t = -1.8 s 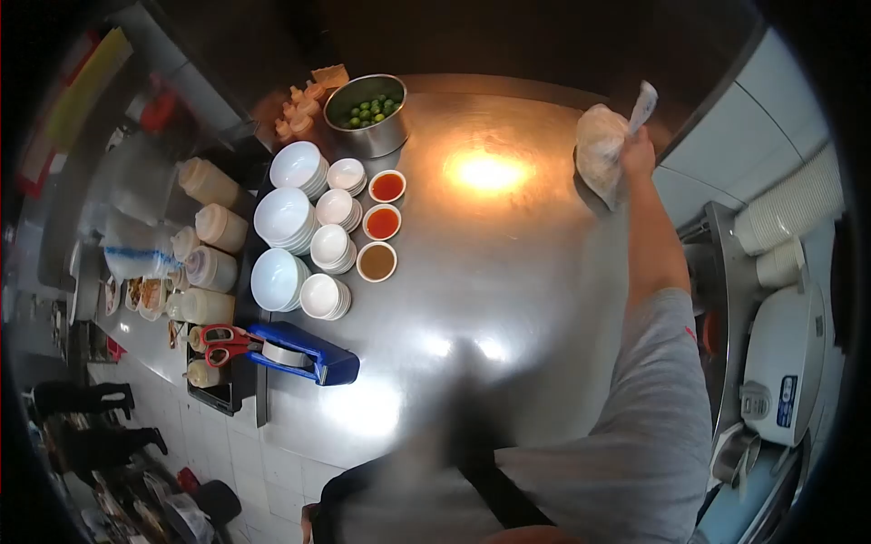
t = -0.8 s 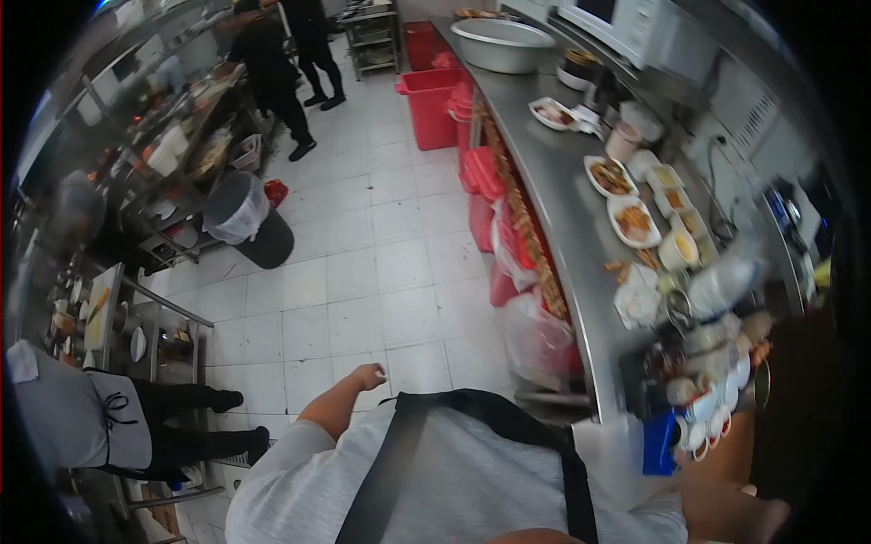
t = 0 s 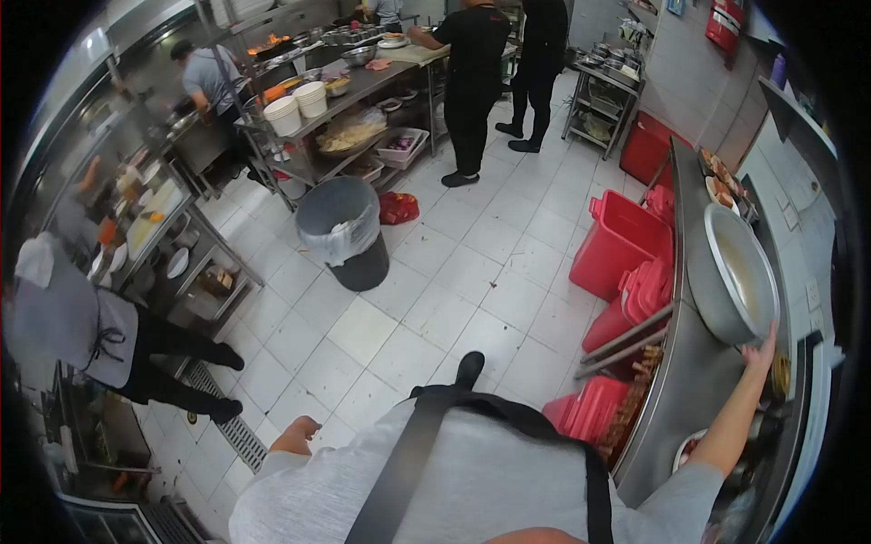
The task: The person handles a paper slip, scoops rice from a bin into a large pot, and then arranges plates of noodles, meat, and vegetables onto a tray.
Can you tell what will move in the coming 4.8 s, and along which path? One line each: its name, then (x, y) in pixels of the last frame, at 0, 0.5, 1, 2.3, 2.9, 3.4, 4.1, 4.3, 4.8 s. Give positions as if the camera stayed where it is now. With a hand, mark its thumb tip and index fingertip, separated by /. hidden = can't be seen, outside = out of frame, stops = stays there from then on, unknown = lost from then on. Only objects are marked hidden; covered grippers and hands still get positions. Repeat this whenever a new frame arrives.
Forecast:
large aluminium pot: (732, 275) (719, 263) (608, 175) (563, 189) (568, 193) (582, 192) (587, 193) (579, 192) (553, 177)
steel scoop cup: hidden hidden hidden hidden (599, 265) (648, 225) (654, 159) (647, 213) (638, 223)
left hand: (324, 423)/(316, 428) (577, 172)/(577, 178) (576, 139)/(571, 133) (582, 139)/(580, 137) (581, 138)/(580, 136) (583, 136)/(582, 134) (578, 138)/(576, 135) (578, 135)/(577, 132) (579, 130)/(576, 131)
right hand: (773, 318)/(762, 334) (735, 304)/(733, 307) (644, 174)/(657, 180) (613, 268)/(618, 267) (605, 263)/(603, 266) (653, 226)/(657, 233) (646, 162)/(653, 155) (640, 216)/(650, 209) (602, 271)/(608, 269)

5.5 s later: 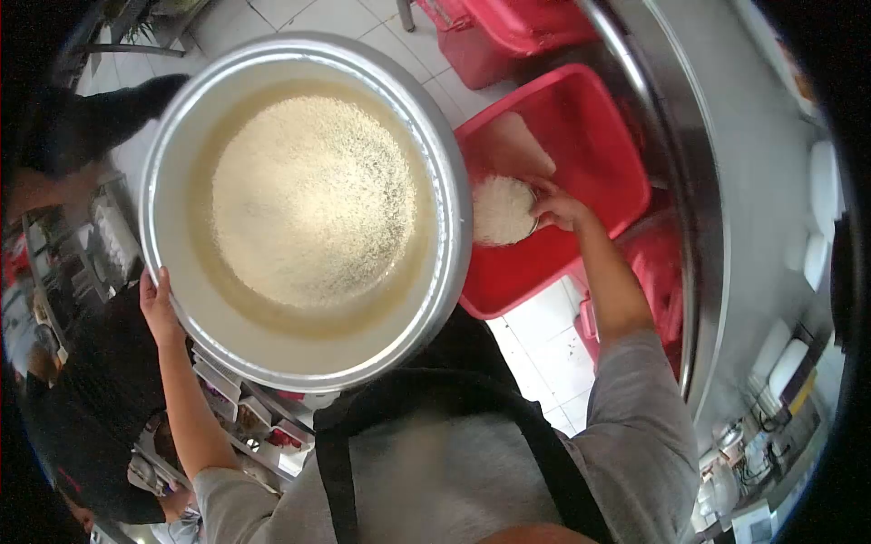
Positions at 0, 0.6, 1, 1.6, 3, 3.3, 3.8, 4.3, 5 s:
large aluminium pot: (306, 212) (289, 231) (299, 220) (259, 248) (336, 212) (335, 213) (250, 268) (309, 224) (322, 230)
steel scoop cup: (504, 211) (283, 267) (524, 166) hidden (509, 219) (561, 164) (525, 193) (496, 216) (340, 279)
left hand: (162, 269)/(162, 260) (159, 279)/(160, 268) (165, 280)/(164, 271) (154, 273)/(153, 265) (188, 256)/(187, 248) (180, 257)/(177, 248) (145, 283)/(135, 279) (167, 268)/(170, 264) (180, 269)/(177, 262)
right hand: (531, 213)/(519, 183) (345, 334)/(293, 331) (505, 229)/(538, 177) (470, 187)/(466, 168) (510, 299)/(532, 295) (557, 186)/(564, 151) (481, 183)/(482, 170) (519, 210)/(505, 190) (388, 344)/(366, 358)

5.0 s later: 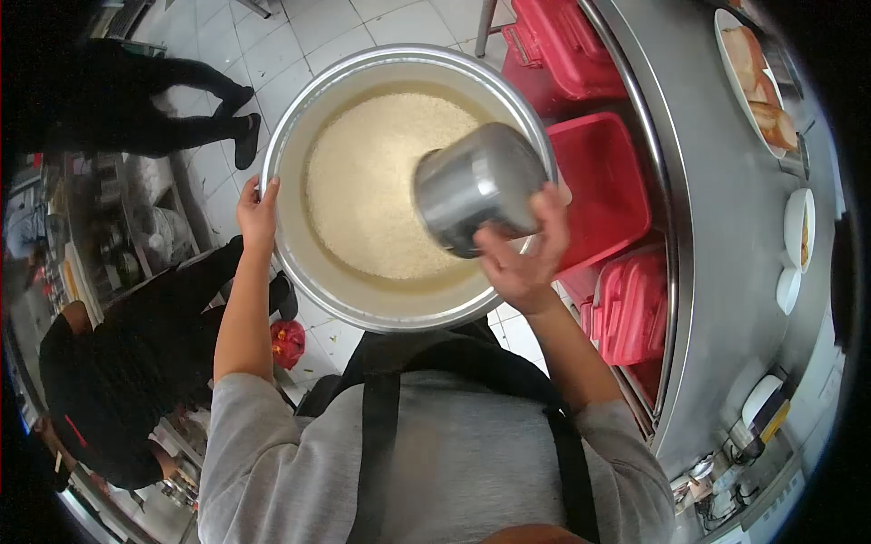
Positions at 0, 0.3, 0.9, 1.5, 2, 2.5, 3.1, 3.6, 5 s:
large aluminium pot: (408, 188) (400, 190) (347, 221) (392, 189) (397, 191) (396, 191) (339, 206) (375, 187) (388, 158)
steel scoop cup: (480, 188) (591, 173) (546, 209) (514, 234) (593, 215) (601, 174) (505, 180) (497, 233) (576, 198)
left hand: (274, 180)/(268, 176) (265, 186)/(259, 181) (245, 193)/(241, 185) (260, 185)/(259, 185) (265, 196)/(260, 193) (264, 196)/(259, 192) (253, 179)/(250, 176) (251, 176)/(251, 174) (257, 136)/(252, 137)
right hand: (488, 243)/(490, 233) (586, 200)/(596, 166) (508, 200)/(509, 187) (540, 220)/(531, 210) (596, 252)/(635, 208) (584, 201)/(608, 169) (501, 181)/(511, 171) (506, 210)/(500, 202) (565, 198)/(571, 192)

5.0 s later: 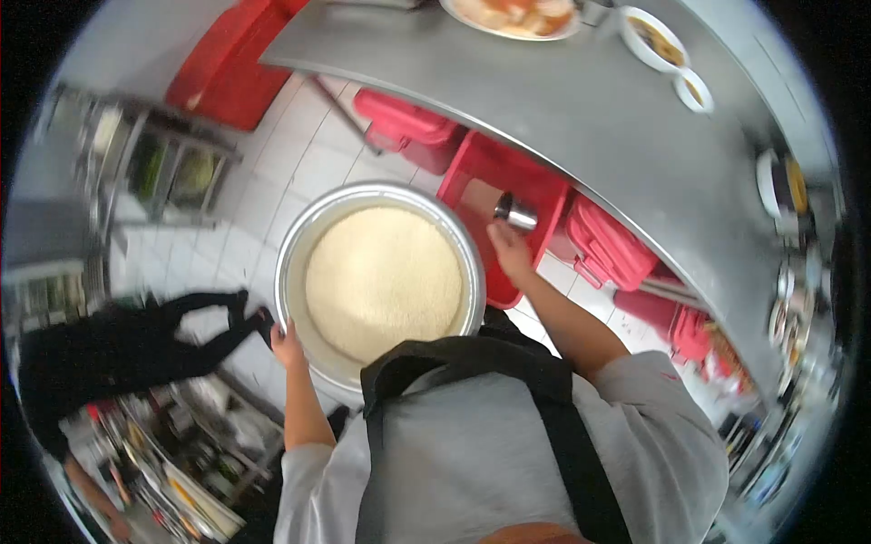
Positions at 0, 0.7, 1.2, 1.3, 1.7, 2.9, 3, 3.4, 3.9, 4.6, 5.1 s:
large aluminium pot: (380, 283) (447, 178) (708, 230) (717, 224) (730, 214) (730, 214) (730, 214) (730, 214) (730, 214) (721, 247) (725, 391)
red plastic rice bin: (504, 215) (504, 215) (504, 215) (504, 215) (504, 215) (504, 215) (482, 246) (481, 243) (512, 197) stops
red plastic bin lid: (612, 242) (612, 242) (612, 242) (612, 242) (612, 242) (489, 229) (489, 227) (490, 226) (556, 205) hidden hidden
left hand: (290, 320)/(286, 322) (190, 189)/(205, 142) (676, 125)/(665, 101) (691, 113)/(672, 88) (654, 156)/(646, 149) (434, 258)/(413, 244) (433, 257)/(410, 241) (428, 239)/(411, 227) (466, 253)/(464, 254) (728, 135)/(723, 122) (784, 328)/(786, 312)
right hand: (489, 231)/(495, 221) (748, 244)/(727, 201) (810, 322)/(804, 302) (803, 330)/(797, 314) (643, 297)/(638, 294) (502, 289)/(532, 277) (497, 288)/(527, 274) (514, 308)/(531, 297) (674, 354)/(672, 358) (760, 366)/(756, 361) (711, 485)/(706, 483)

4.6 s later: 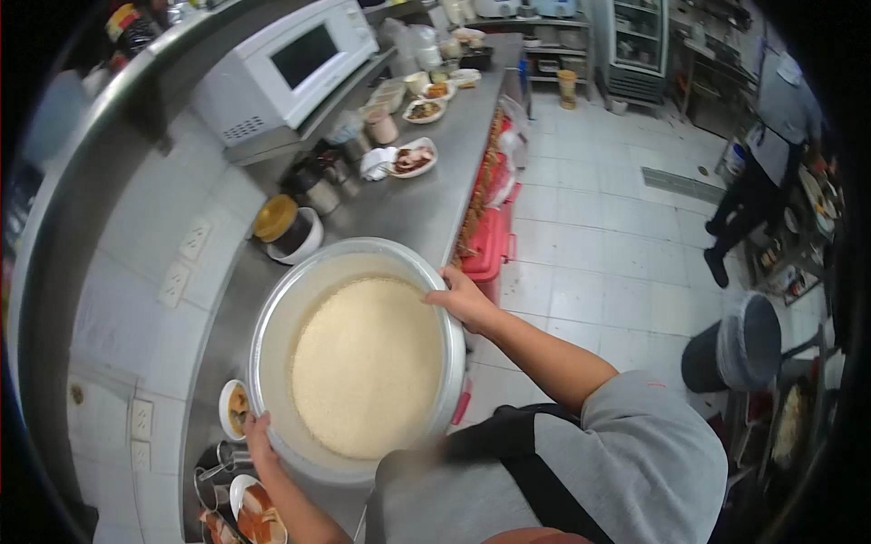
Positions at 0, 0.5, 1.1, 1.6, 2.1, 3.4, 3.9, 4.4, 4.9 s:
large aluminium pot: (357, 360) (491, 258) (603, 184) (599, 125) (569, 88) (629, 72) (672, 76) (687, 80) (665, 68)
left hand: (265, 410)/(260, 401) (378, 245)/(366, 242) (550, 148)/(554, 156) (561, 96)/(546, 103) (536, 67)/(523, 74) (606, 51)/(596, 52) (658, 54)/(652, 54) (674, 62)/(668, 62) (645, 51)/(638, 51)
right hand: (421, 293)/(427, 281) (597, 210)/(599, 209) (669, 165)/(661, 172) (656, 118)/(649, 125) (617, 72)/(613, 82) (664, 71)/(659, 74) (696, 81)/(695, 85) (712, 83)/(710, 88) unknown

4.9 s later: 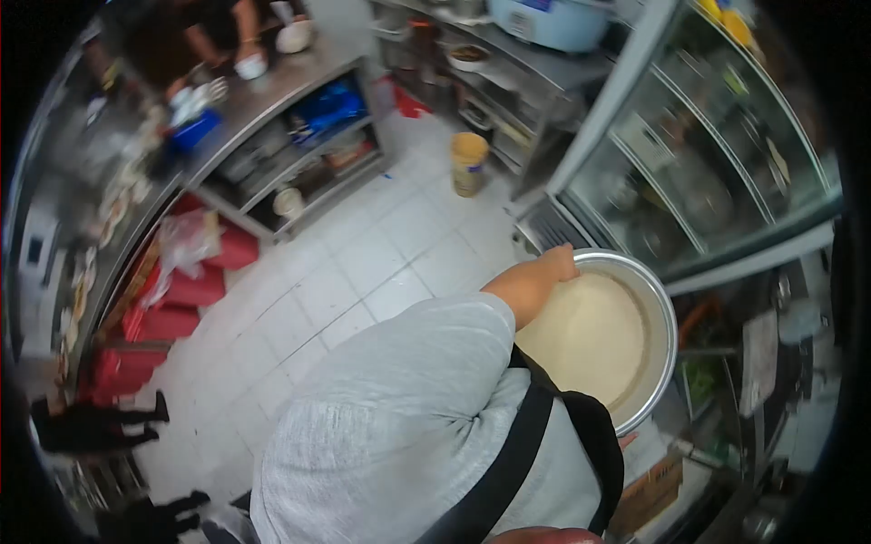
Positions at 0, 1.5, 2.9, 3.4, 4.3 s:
large aluminium pot: (588, 343) (144, 362) (62, 383) (65, 374) (55, 352)
white square plate of fried rice: hidden (67, 340) (67, 340) (70, 335) (70, 317)
left hand: (577, 276)/(566, 254) (165, 420)/(169, 424) (65, 420)/(67, 421) (65, 406)/(66, 406) (58, 376)/(61, 375)

